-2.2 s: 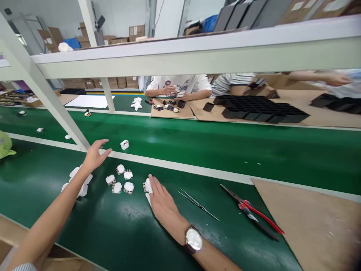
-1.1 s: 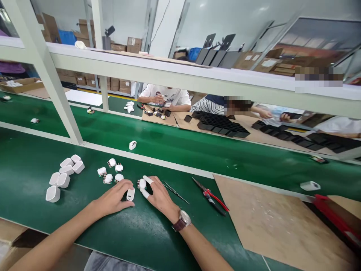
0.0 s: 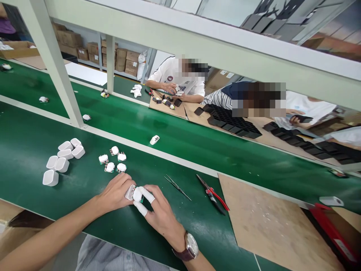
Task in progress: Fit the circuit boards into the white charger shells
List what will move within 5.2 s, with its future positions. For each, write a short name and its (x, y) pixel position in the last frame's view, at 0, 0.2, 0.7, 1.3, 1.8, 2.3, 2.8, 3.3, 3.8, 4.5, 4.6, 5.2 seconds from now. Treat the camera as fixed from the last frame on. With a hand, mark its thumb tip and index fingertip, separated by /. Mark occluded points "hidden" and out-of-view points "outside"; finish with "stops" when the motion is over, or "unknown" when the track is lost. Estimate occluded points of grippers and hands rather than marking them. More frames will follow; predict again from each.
white charger shell: (130, 193) (130, 191) (130, 192) (130, 190) (139, 193) (153, 192) (158, 125) (173, 140) stops
white charger shell: (78, 151) (78, 151) (78, 151) (78, 151) (78, 151) (78, 151) (78, 151) (78, 151) (77, 149) (130, 180) (130, 183) (131, 185)
white-capped circuit board: (86, 117) (86, 117) (86, 117) (86, 117) (86, 117) (86, 117) (121, 137) (147, 152) (145, 178) (145, 178) (145, 178) (136, 185)
left hand: (136, 193)/(135, 188) (134, 190)/(135, 187) (133, 192)/(135, 187) (136, 198)/(135, 192) (127, 197)/(129, 193) (133, 201)/(135, 203) (141, 134)/(143, 128) (139, 154)/(145, 146) (84, 148)/(80, 144) (135, 190)/(131, 184) (136, 195)/(135, 182) (131, 191)/(136, 172)
right hand: (141, 201)/(139, 189) (140, 201)/(137, 189) (138, 200)/(133, 189) (132, 202)/(131, 193) (133, 201)/(129, 191) (146, 186)/(141, 180) (149, 181)/(145, 175) (150, 179)/(152, 167) (142, 180)/(143, 166) (144, 189)/(143, 172) (144, 189)/(144, 171) (144, 194)/(141, 183)

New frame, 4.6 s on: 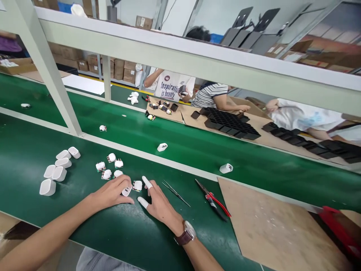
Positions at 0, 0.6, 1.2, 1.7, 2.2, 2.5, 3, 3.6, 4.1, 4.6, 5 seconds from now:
white charger shell: (127, 190) (128, 192) (128, 193) (129, 193) (129, 193) (130, 195) (130, 196) (131, 190) (120, 144) (121, 134) (121, 134)
white charger shell: (74, 152) (74, 152) (74, 152) (74, 152) (74, 152) (74, 152) (74, 152) (74, 152) (74, 152) (74, 152) (82, 150)
white-capped circuit board: (137, 185) (130, 192) (128, 193) (129, 193) hidden hidden hidden hidden hidden hidden hidden
white-capped circuit board: (103, 128) (103, 128) (103, 128) (103, 128) (103, 128) (103, 128) (103, 128) (103, 128) (149, 178) (151, 181) (155, 182)
left hand: (133, 201)/(131, 189) (128, 198)/(133, 179) (127, 199)/(133, 180) (129, 201)/(135, 182) (127, 200)/(132, 180) (127, 202)/(133, 180) (126, 203)/(133, 181) (128, 195)/(132, 198) (120, 148)/(121, 141) (89, 129)/(86, 127) (87, 151)/(83, 152)
right hand: (141, 196)/(141, 177) (139, 201)/(135, 189) (139, 203)/(132, 193) (139, 203)/(136, 205) (129, 202)/(125, 191) (131, 203)/(124, 196) (129, 201)/(126, 193) (152, 151)/(156, 143) (148, 185)/(140, 180) (149, 185)/(146, 175) (148, 185)/(145, 178)

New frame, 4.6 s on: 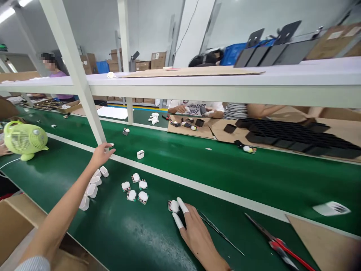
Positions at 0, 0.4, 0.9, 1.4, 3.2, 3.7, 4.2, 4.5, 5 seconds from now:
white charger shell: (104, 172) (110, 169) (159, 218) (157, 219) hidden hidden (213, 229) (238, 253) (244, 269)
white-capped circuit board: (174, 205) (181, 209) (179, 215) (143, 210) hidden hidden hidden hidden hidden
left hand: (117, 151)/(114, 149) (114, 171)/(111, 172) (159, 228)/(162, 205) (157, 228)/(161, 206) unknown
right hand: (178, 214)/(173, 201) (177, 214)/(173, 205) (179, 218)/(176, 204) (173, 233)/(164, 210) (167, 240)/(167, 209) unknown

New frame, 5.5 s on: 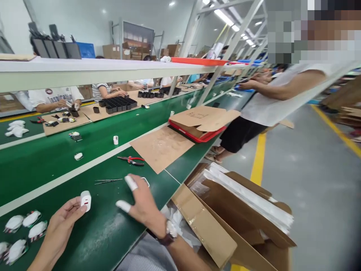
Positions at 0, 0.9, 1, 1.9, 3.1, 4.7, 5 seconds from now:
white charger shell: (86, 200) (81, 148) stops
white charger shell: hidden hidden hidden hidden outside outside (53, 235)
white-capped circuit board: (78, 156) (78, 156) (78, 156) (78, 156) hidden (61, 218) (61, 216)
pair of white charger shells: (144, 181) (144, 181) (144, 181) (128, 188) (15, 243) (128, 181) (128, 181)
left hand: (88, 205)/(87, 197) (96, 154)/(93, 149) (103, 151)/(101, 147) (123, 212)/(115, 180) (38, 246)/outside outside (55, 239)/(51, 247)
right hand: (120, 206)/(127, 179) (136, 192)/(144, 172) (136, 192)/(144, 171) (135, 180)/(124, 184) (1, 262)/(1, 239) (75, 219)/(67, 209) (74, 221)/(68, 215)

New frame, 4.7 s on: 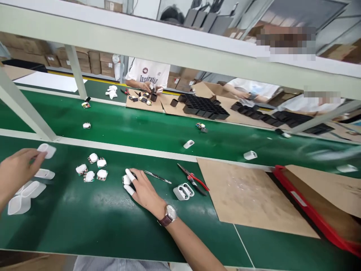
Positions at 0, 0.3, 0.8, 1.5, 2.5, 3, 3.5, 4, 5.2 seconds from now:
white charger shell: (47, 151) (116, 187) (118, 190) (118, 190) (114, 193) (113, 194) (115, 191) (114, 189) (117, 192)
white-capped circuit board: (126, 181) (127, 181) (130, 186) (129, 189) (127, 191) (122, 193) hidden hidden hidden
white-capped circuit board: (86, 126) (86, 126) (86, 126) (121, 150) (113, 168) stops
left hand: (52, 156)/(51, 156) (117, 192)/(112, 194) (116, 177)/(118, 165) (124, 153)/(126, 144) (118, 196)/(119, 176) (118, 199)/(120, 176) (116, 200)/(120, 176) (117, 198)/(120, 178) (118, 192)/(121, 195)
right hand: (128, 186)/(126, 173) (126, 186)/(124, 178) (137, 189)/(127, 180) (138, 195)/(129, 189) (128, 199)/(121, 181) (123, 202)/(117, 191) (121, 199)/(119, 183) (123, 196)/(120, 187) (133, 183)/(128, 175)

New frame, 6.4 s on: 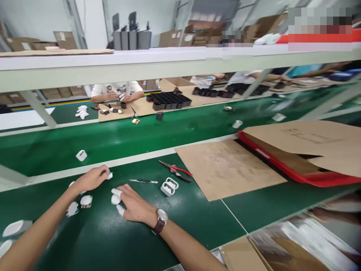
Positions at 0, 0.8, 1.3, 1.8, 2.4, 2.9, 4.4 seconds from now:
white charger shell: (17, 228) (17, 228) (77, 207) (108, 206) (107, 212) (106, 214) (111, 213)
white-capped circuit board: (116, 199) (120, 201) (120, 200) (121, 197) (111, 212) (108, 213) hidden
white-capped circuit board: (109, 175) (101, 184) stops
left hand: (108, 170)/(108, 173) outside (75, 217)/(79, 216) (108, 213)/(108, 196) (108, 218)/(104, 196) (107, 219)/(103, 198) (109, 216)/(108, 220)
right hand: (120, 206)/(111, 195) (126, 206)/(118, 200) (123, 209)/(115, 198) (122, 207)/(121, 195) (118, 216)/(105, 205) (117, 218)/(101, 203) (121, 202)/(112, 195)

